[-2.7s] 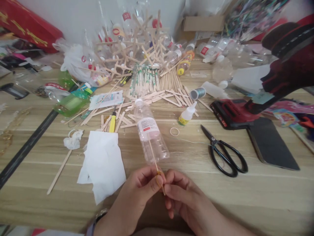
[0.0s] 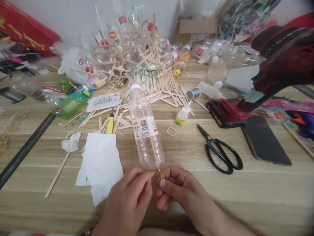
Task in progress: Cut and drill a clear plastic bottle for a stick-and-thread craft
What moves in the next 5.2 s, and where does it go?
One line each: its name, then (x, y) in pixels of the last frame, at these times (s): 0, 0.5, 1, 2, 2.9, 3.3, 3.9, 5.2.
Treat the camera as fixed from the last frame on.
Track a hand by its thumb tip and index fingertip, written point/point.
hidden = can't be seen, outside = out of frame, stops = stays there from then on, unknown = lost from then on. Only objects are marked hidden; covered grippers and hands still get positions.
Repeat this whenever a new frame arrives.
clear plastic bottle with wooden skewer: (146, 128) (145, 131) (155, 127) (156, 134) (156, 142) (158, 138) (164, 131) (162, 132)
yellow rubber band: (160, 174) (159, 183) (160, 179) (162, 180) (157, 192) (158, 186) (161, 179) (159, 179)
left hand: (146, 180)/(156, 173) (154, 184)/(158, 195) (169, 185)/(166, 189) (163, 180)/(160, 193) (160, 189)/(155, 199) (161, 186)/(159, 198) (166, 199)/(165, 208) (151, 181)/(151, 182)
right hand: (156, 179)/(160, 186) (157, 187)/(159, 197) (159, 189)/(160, 190) (169, 174)/(170, 181) (161, 199)/(177, 215) (150, 190)/(153, 205) (154, 184)/(161, 195) (159, 179)/(161, 193)

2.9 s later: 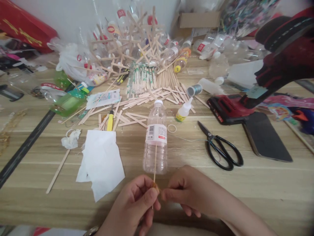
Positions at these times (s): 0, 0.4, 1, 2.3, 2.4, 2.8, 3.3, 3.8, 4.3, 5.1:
clear plastic bottle with wooden skewer: (156, 138) (158, 135) (164, 128) (162, 129) (160, 129) (162, 129) (155, 134) (163, 129) (152, 127) (153, 130)
yellow rubber band: (156, 188) (157, 182) (161, 175) (159, 175) (159, 175) (159, 180) (155, 185) (161, 176) (160, 167) (161, 173)
left hand: (160, 185)/(155, 195) (160, 182)/(159, 194) (166, 194)/(165, 204) (151, 177)/(151, 178) (151, 177)/(151, 175) (142, 180)/(149, 183) (148, 179)/(148, 192) (168, 184)/(166, 182) (168, 169)/(164, 178) (162, 170)/(159, 177)
right hand: (161, 194)/(177, 210) (150, 186)/(153, 201) (153, 180)/(161, 191) (159, 175)/(161, 189) (158, 176)/(161, 189) (155, 183)/(161, 196) (151, 188)/(157, 202) (156, 184)/(164, 195) (165, 174)/(164, 188) (162, 168)/(168, 186)

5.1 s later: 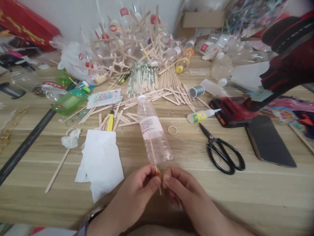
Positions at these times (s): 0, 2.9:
clear plastic bottle with wooden skewer: (154, 131) (135, 155)
left hand: (161, 172)/(159, 180) (136, 130)/(142, 126)
right hand: (163, 171)/(168, 190) (169, 174)/(161, 173)

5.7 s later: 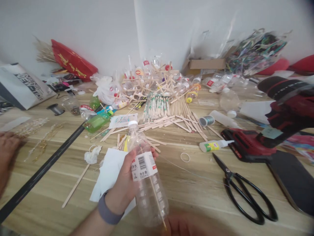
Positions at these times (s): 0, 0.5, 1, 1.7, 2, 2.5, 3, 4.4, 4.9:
clear plastic bottle with wooden skewer: (145, 173) (146, 173) (147, 176) (147, 181) (151, 188) (148, 185) (147, 185) (147, 183) (143, 178)
length of thin thread: (177, 166) (177, 166) hidden hidden hidden (188, 168) (221, 159) (232, 184) (237, 176)
left hand: (139, 148)/(149, 148) (142, 146)/(150, 148) (143, 148)/(154, 152) (149, 153)/(161, 157) (153, 159)/(164, 159) (151, 158)/(161, 160) (151, 159)/(161, 158) (152, 157)/(161, 161) (147, 151)/(154, 156)

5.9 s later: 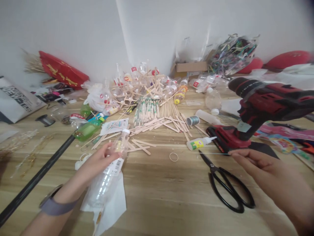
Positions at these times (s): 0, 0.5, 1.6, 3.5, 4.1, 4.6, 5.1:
black scissors: (226, 182) (226, 182) (226, 182) (206, 212) (237, 193) (241, 194) (241, 194)
small white plastic ring: (174, 157) (174, 157) (174, 157) (174, 157) (174, 157) (174, 159) (169, 175)
length of thin thread: (218, 154) (190, 173) (191, 169) (175, 171) (176, 175) (172, 171) (179, 169)
left hand: (122, 152)/(117, 144) (160, 175)/(163, 163) (173, 185)/(173, 191) (172, 178)/(171, 185) (171, 174)/(169, 183) (169, 170)/(164, 179) (170, 173)/(168, 181)
right hand: (233, 154)/(230, 158) (205, 173)/(205, 178) unknown

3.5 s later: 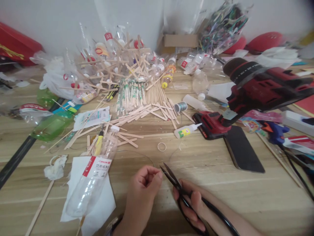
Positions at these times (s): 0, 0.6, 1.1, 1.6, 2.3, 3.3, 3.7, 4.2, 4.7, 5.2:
black scissors: (194, 202) (215, 172) (218, 173) stops
small white plastic ring: (161, 146) (161, 146) (162, 150) (158, 171) (164, 179) (169, 182) (171, 179) (170, 180) (172, 181) hidden
length of thin thread: (164, 164) (165, 167) (161, 165) (168, 163) (175, 166) (175, 169) (175, 170) (171, 172) (170, 173) (167, 172)
left hand: (162, 172)/(160, 177) (160, 169)/(158, 176) (158, 166)/(154, 174) (160, 170)/(157, 177) (172, 182)/(165, 187) (167, 182)/(171, 181) (166, 184)/(172, 184) (168, 185)/(172, 188) (168, 186)/(171, 191) (166, 189)/(172, 190)
right hand: (191, 190)/(175, 200) (209, 166)/(202, 155) (165, 154)/(164, 158) (164, 173)/(162, 180) (170, 180)/(165, 186) (175, 173)/(170, 179) (174, 171)/(170, 174) (172, 171)/(170, 175) (170, 171)/(170, 174) (167, 170)/(167, 173)

